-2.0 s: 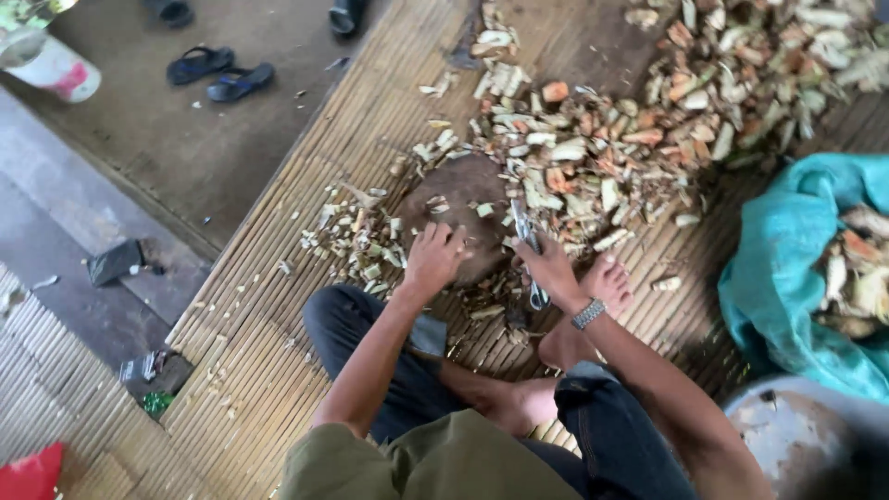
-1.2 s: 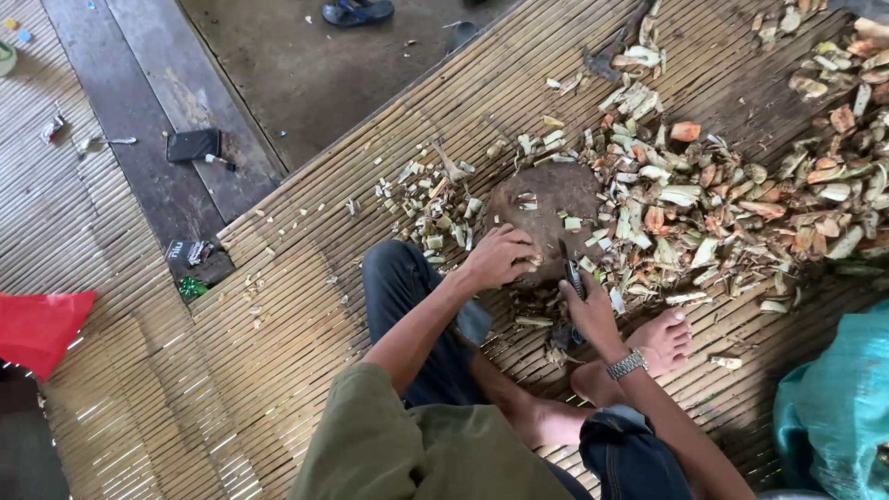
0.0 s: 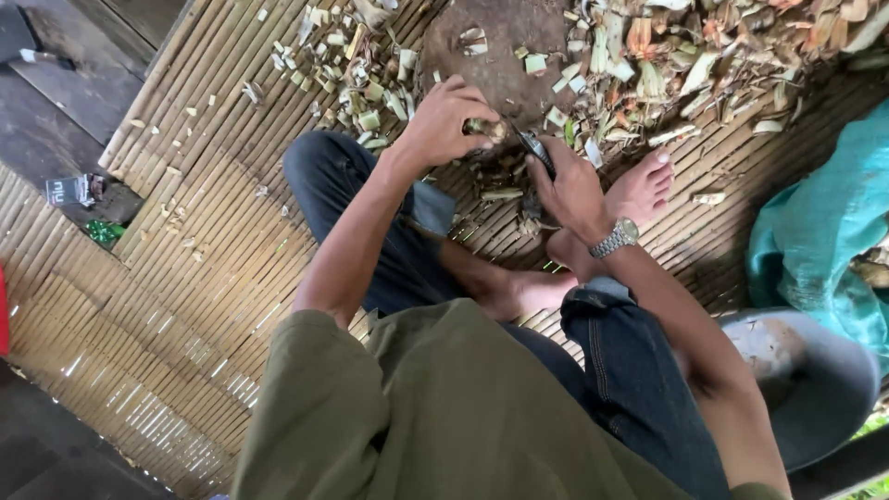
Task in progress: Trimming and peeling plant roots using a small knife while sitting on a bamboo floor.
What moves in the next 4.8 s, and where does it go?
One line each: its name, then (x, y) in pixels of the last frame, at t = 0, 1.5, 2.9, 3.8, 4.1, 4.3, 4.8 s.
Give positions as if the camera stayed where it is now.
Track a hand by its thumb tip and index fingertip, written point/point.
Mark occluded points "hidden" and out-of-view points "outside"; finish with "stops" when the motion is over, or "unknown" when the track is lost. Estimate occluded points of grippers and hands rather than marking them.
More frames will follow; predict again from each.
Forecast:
small metal utility knife: (535, 150) (522, 151) (520, 148) (519, 148) (522, 149) (530, 159) (569, 155)
left hand: (487, 148)/(495, 123) (489, 150)/(493, 128) (483, 151)/(492, 128) (481, 155)/(492, 132) (483, 155)/(494, 132) (492, 162)/(500, 142) (493, 157)/(496, 133)
right hand: (533, 157)/(539, 139) (526, 156)/(525, 136) (529, 157)/(527, 142) (528, 153)/(527, 137) (529, 153)/(529, 140) (541, 171)/(540, 155) (542, 171)/(562, 183)

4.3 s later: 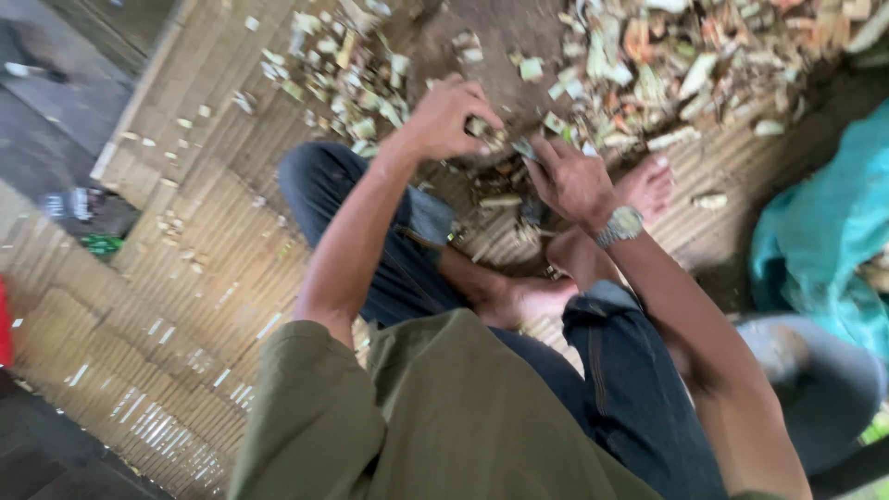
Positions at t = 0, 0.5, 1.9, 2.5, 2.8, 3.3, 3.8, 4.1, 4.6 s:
small metal utility knife: (525, 150) (565, 145) (770, 127) (765, 78) (687, 80) (542, 121) (533, 130) (501, 136) (497, 131)
pale tan root piece: hidden hidden hidden outside (621, 82) (506, 94) (483, 113) (471, 121) (477, 114)
left hand: (486, 153)/(495, 133) (488, 148)/(490, 123) outside outside (621, 76)/(611, 55) (509, 119)/(496, 93) (467, 129)/(475, 106) (477, 124)/(479, 105) (479, 119)/(482, 105)
right hand: (537, 162)/(536, 145) (537, 162)/(559, 175) (758, 107)/(759, 108) (730, 63)/(727, 64) (653, 59)/(673, 31) (513, 132)/(524, 135) (533, 148)/(546, 114) (510, 159)/(514, 114) (505, 163)/(509, 119)

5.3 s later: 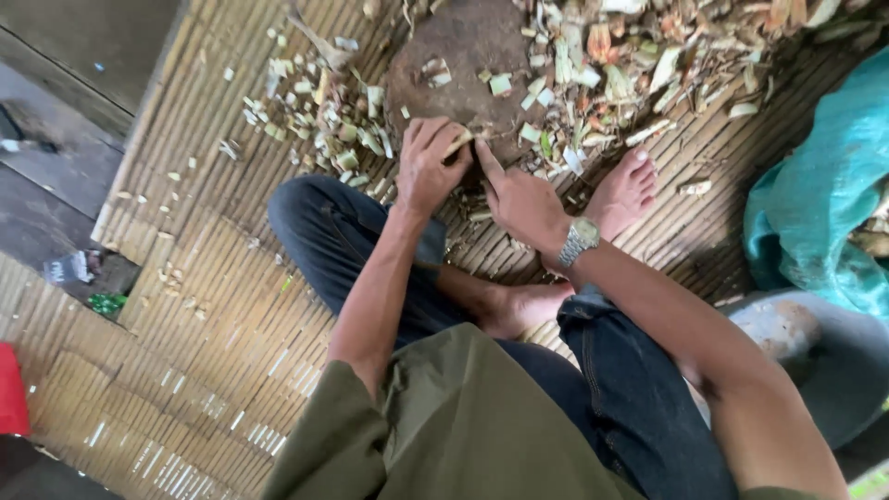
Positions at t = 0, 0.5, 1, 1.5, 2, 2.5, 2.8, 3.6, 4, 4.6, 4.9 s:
small metal utility knife: (479, 158) (495, 177) (521, 147) (507, 159) (505, 163) (512, 133) (495, 122) (505, 132) (493, 173) stops
pale tan root piece: (458, 142) (436, 146) (462, 150) (459, 147) (466, 145) (455, 147) stops
left hand: (464, 136)/(467, 128) (452, 155)/(429, 134) (462, 152)/(470, 130) (450, 164)/(462, 136) (459, 159)/(466, 132) (456, 159)/(461, 135) (460, 161)/(461, 132) (457, 152)/(460, 126) (457, 159)/(461, 125) stops
right hand: (490, 176)/(483, 135) (503, 198)/(494, 153) (512, 158)/(514, 148) (505, 172)/(511, 144) (501, 176)/(508, 148) (492, 154)/(506, 154) (470, 152)/(482, 128) (493, 143)/(502, 130) (491, 189)/(501, 156) stops

